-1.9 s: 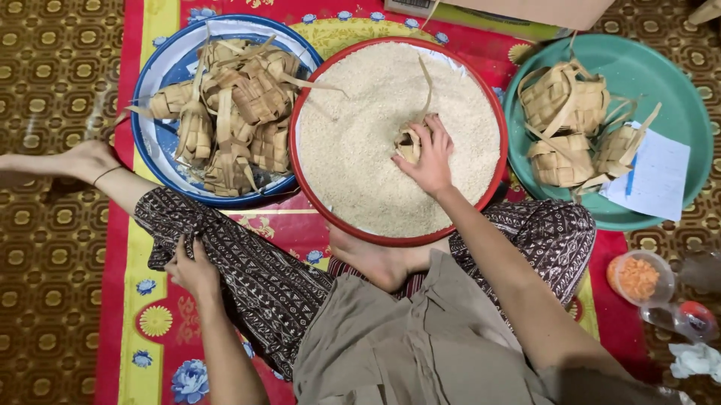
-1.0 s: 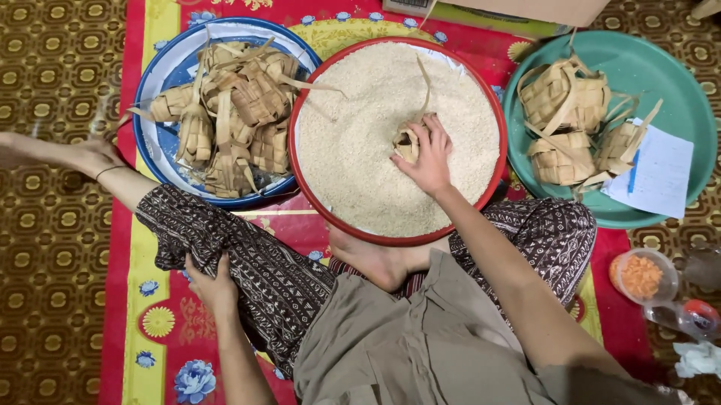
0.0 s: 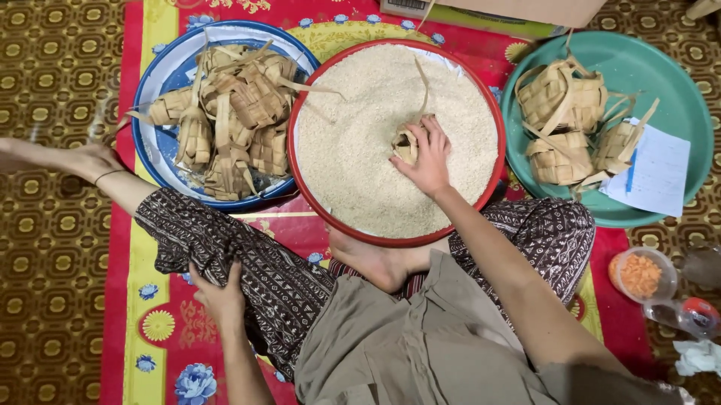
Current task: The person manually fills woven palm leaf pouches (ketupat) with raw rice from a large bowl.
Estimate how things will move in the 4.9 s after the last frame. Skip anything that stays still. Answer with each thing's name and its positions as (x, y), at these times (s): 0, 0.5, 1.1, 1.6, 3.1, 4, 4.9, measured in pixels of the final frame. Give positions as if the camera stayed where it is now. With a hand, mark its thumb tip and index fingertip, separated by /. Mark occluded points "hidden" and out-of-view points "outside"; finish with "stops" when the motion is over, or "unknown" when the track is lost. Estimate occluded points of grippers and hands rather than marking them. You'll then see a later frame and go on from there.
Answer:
left hand: (242, 262)/(193, 262) (244, 259)/(197, 257) (232, 246)/(185, 251) (230, 258)/(180, 268) (318, 198)/(300, 184) (318, 203)/(314, 208) (303, 183)/(290, 179)

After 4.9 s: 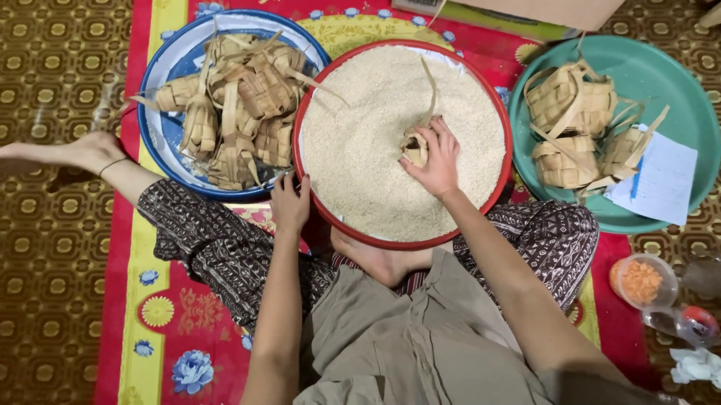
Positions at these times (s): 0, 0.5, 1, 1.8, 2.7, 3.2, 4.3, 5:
left hand: (308, 178)/(295, 174) (309, 176)/(294, 175) (310, 175)/(292, 179) (354, 149)/(353, 142) (379, 137)/(373, 127) (380, 136)/(381, 137) (406, 99)/(421, 108) (391, 96)/(407, 109)

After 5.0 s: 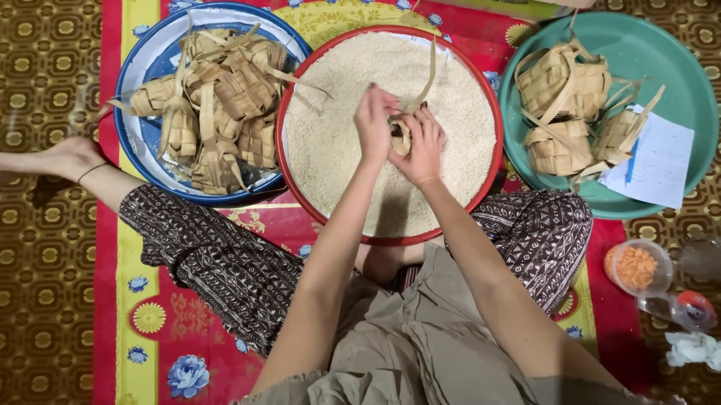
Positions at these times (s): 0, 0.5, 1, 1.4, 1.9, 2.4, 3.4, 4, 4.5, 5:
left hand: (375, 86)/(392, 99) (379, 105)/(379, 103) (345, 101)/(360, 108) (404, 100)/(411, 105) (350, 112)/(356, 118) (411, 104)/(423, 111) (347, 94)/(367, 104) (352, 113)/(361, 107) (322, 122)/(337, 108) (336, 100)/(358, 87)

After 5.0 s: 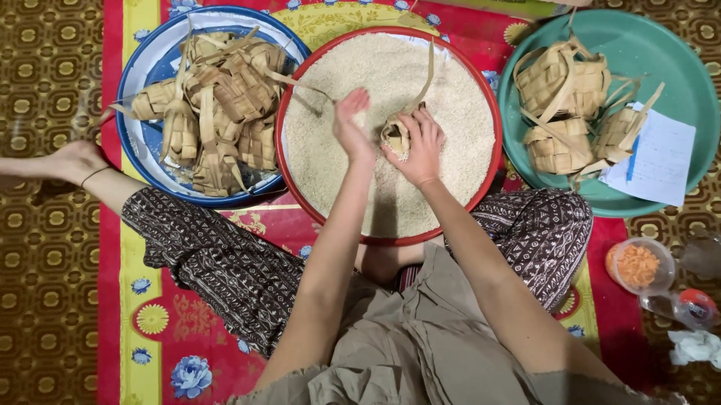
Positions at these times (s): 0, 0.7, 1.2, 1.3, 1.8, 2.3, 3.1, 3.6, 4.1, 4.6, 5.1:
left hand: (333, 102)/(355, 89) (337, 104)/(354, 96) (338, 110)/(355, 98) (341, 96)/(364, 87) (396, 103)/(413, 97) (347, 117)/(362, 111) (376, 101)/(394, 97) (340, 128)/(355, 116) (352, 94)/(378, 96) (378, 103)/(396, 104) (343, 119)/(357, 111)

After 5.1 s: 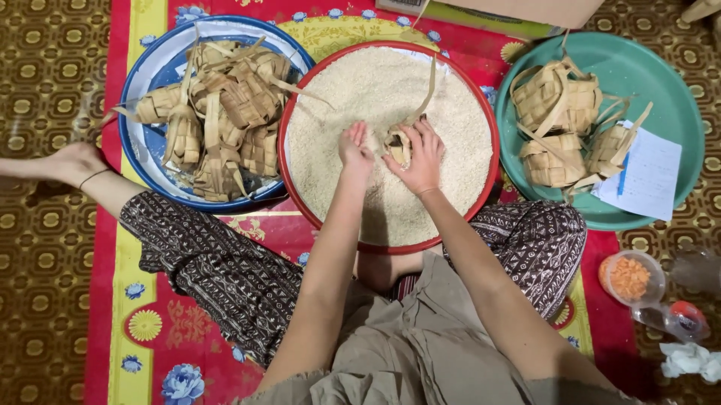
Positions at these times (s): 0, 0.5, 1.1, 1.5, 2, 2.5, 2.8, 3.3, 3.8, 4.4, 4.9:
left hand: (344, 126)/(358, 119) (392, 103)/(415, 102) (360, 119)/(371, 115) (338, 114)/(363, 111) (388, 111)/(406, 112) (348, 126)/(359, 122) (363, 95)/(385, 105) (388, 112)/(394, 113) (346, 118)/(356, 121) (404, 111)/(415, 109) (350, 124)/(364, 117)

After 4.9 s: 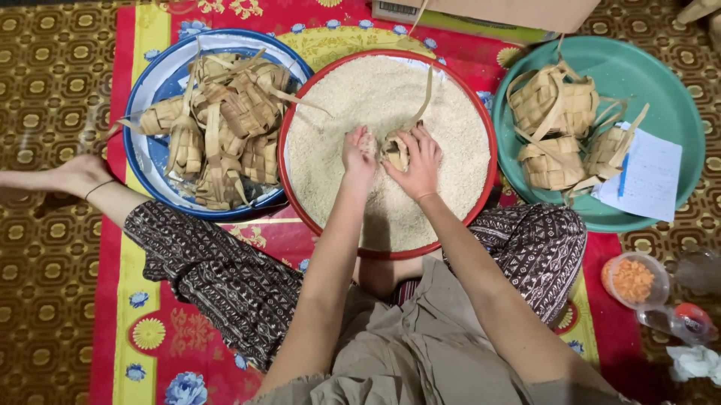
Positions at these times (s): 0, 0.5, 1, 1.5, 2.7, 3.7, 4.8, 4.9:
left hand: (348, 130)/(362, 123) (394, 108)/(412, 114) (359, 126)/(369, 124) (363, 104)/(382, 112) (368, 108)/(391, 116) (377, 148)/(373, 127) (353, 137)/(362, 135) (346, 137)/(355, 136)

